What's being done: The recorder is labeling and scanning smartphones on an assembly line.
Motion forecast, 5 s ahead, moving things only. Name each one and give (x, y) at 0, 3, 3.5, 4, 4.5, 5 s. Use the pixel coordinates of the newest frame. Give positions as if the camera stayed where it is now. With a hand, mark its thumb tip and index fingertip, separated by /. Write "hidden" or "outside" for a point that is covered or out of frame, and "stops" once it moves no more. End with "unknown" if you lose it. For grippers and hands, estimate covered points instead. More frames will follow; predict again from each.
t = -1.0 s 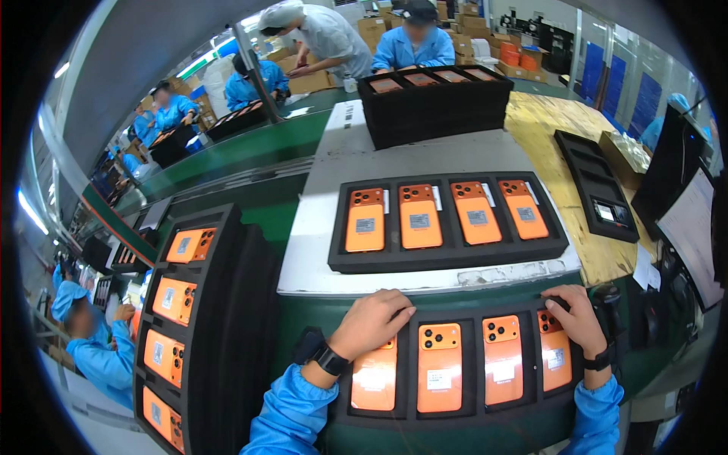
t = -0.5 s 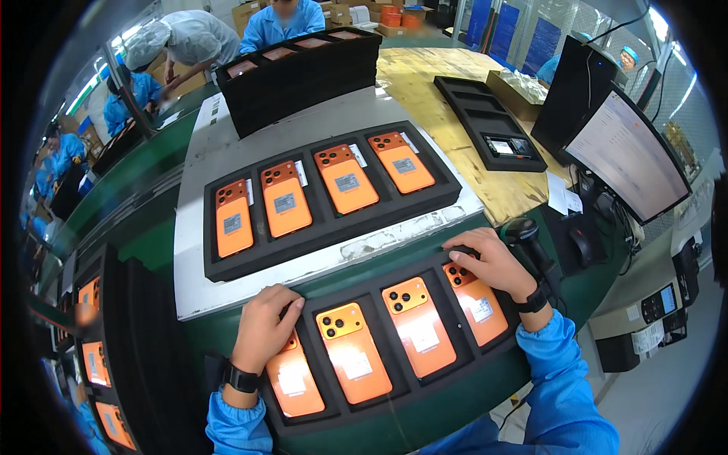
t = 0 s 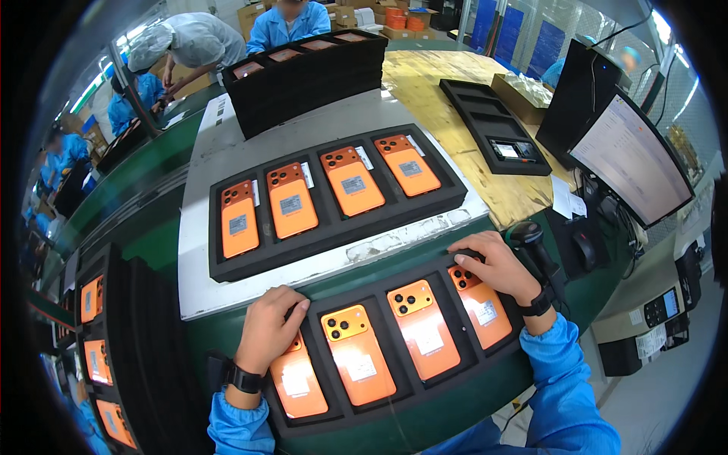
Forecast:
white barcode label strip: (651, 341) (651, 341) (651, 341) (651, 341) (651, 341) (633, 343)
left hand: (304, 305)/(299, 305) (311, 306)/(306, 304) (310, 303)/(306, 301) (310, 305)/(303, 303) (286, 302)/(277, 304) (265, 310)/(274, 290)
right hand: (458, 261)/(453, 250) (462, 262)/(458, 253) (461, 260)/(457, 250) (459, 253)/(451, 251) (548, 318)/(541, 312) (651, 348)/(655, 347)

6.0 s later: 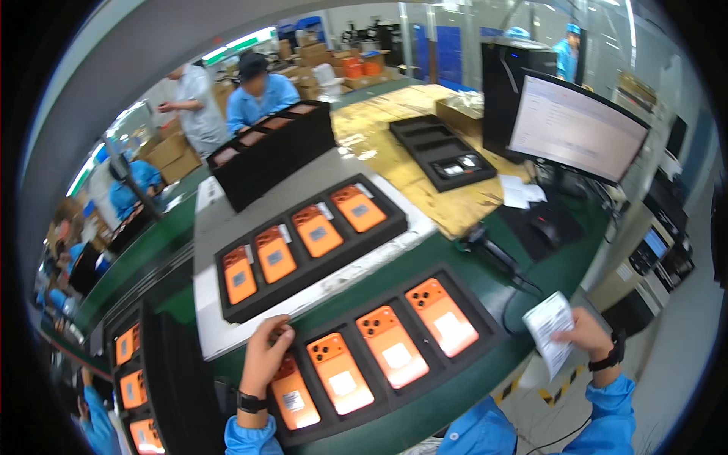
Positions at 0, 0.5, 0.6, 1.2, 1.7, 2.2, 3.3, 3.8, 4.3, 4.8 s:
white barcode label strip: (551, 332) (382, 402) (373, 398) (388, 392) (391, 393) (369, 383) (426, 366) (421, 371) (418, 373) (394, 370)
orange smartphone: (441, 317) (441, 317) (441, 317) (441, 317) (441, 317) (441, 317) (429, 314) (427, 312) (431, 311) (431, 307)
single white barcode label: hidden hidden hidden hidden hidden (435, 370) (432, 291) (430, 289) (439, 287) (441, 288)
left hand: (291, 336)/(292, 329) (338, 396)/(344, 387) (308, 395)/(315, 389) (400, 384)/(395, 373) (403, 382)/(400, 374) (404, 373)/(396, 371) (440, 352)/(434, 347) (441, 349)/(440, 342) (449, 345)/(447, 333) (413, 347)/(402, 340)
right hand: (551, 339)/(545, 327) (415, 405)/(402, 395) (426, 387)/(415, 380) (417, 381)/(409, 374) (415, 372)/(414, 369) (427, 364)/(425, 360) (447, 296)/(444, 284) (434, 321)/(426, 292) (451, 297)/(443, 275) (430, 350)/(422, 329)

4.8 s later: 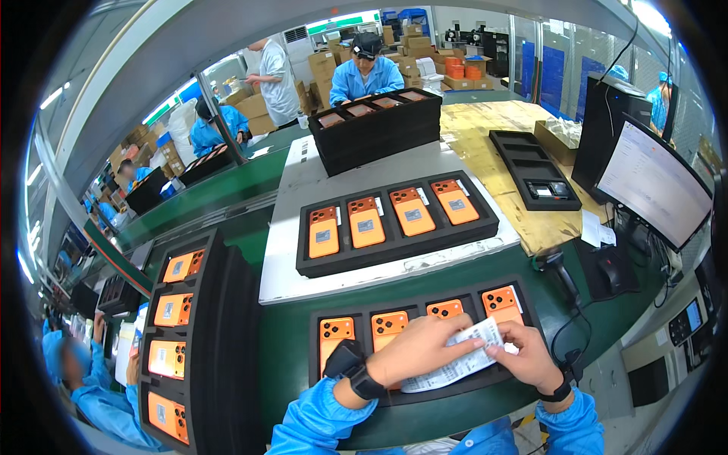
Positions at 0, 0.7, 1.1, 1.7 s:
white barcode label strip: (455, 359) (436, 371) (440, 374) (436, 351)
left hand: (478, 343)/(467, 336) (453, 359)/(448, 351) (454, 357)/(449, 352) (446, 339)/(437, 339)
right hand: (487, 353)/(487, 331) (467, 349)/(463, 345) (465, 349)/(464, 347) (493, 340)/(485, 340)

